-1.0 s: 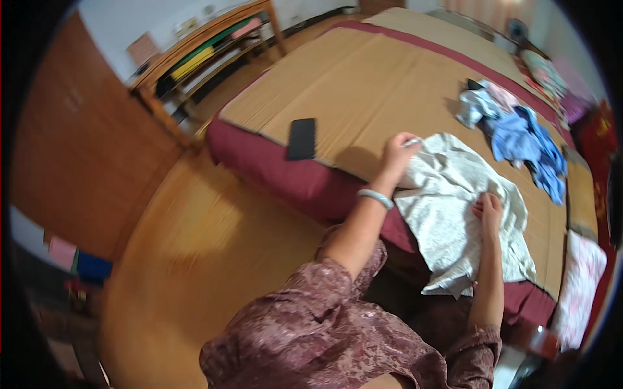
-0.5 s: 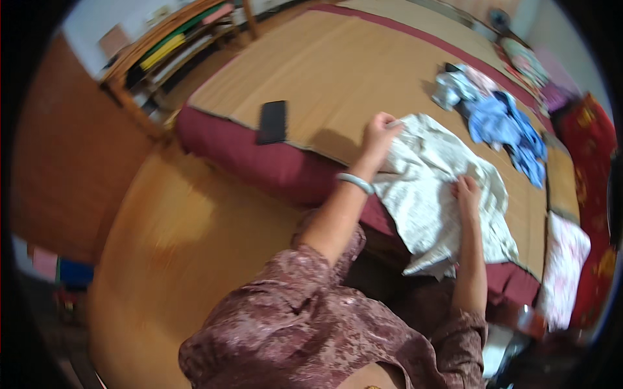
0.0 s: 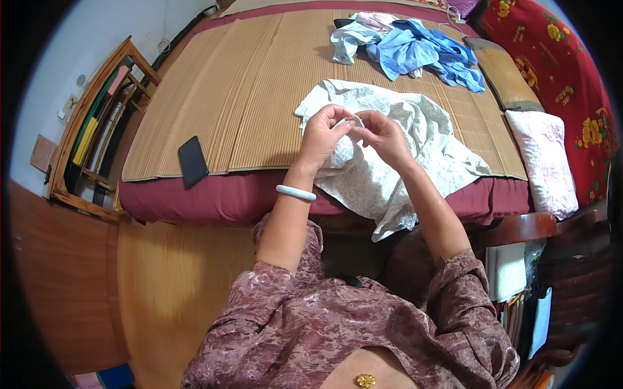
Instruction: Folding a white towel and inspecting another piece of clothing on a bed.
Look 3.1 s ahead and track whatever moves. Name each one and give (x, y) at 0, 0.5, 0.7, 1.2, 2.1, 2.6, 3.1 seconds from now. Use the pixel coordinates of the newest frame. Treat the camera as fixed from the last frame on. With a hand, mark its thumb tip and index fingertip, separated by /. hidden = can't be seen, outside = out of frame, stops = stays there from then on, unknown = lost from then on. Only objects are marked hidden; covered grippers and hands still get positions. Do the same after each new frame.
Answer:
white patterned garment: (389, 163) (385, 153) (382, 154) (378, 153) (391, 152) (400, 147) (390, 149)
left hand: (354, 122)/(351, 116) (345, 137)/(341, 127) (336, 123)/(330, 108) (337, 119)/(332, 96) (360, 153)/(358, 145) (386, 202)/(373, 184) (345, 140)/(340, 141)
right hand: (354, 130)/(353, 120) (401, 108)/(401, 107) (399, 113)/(399, 111) (399, 118)/(401, 109) (415, 100)/(413, 101) (451, 110)/(449, 112) (447, 111)/(446, 114)

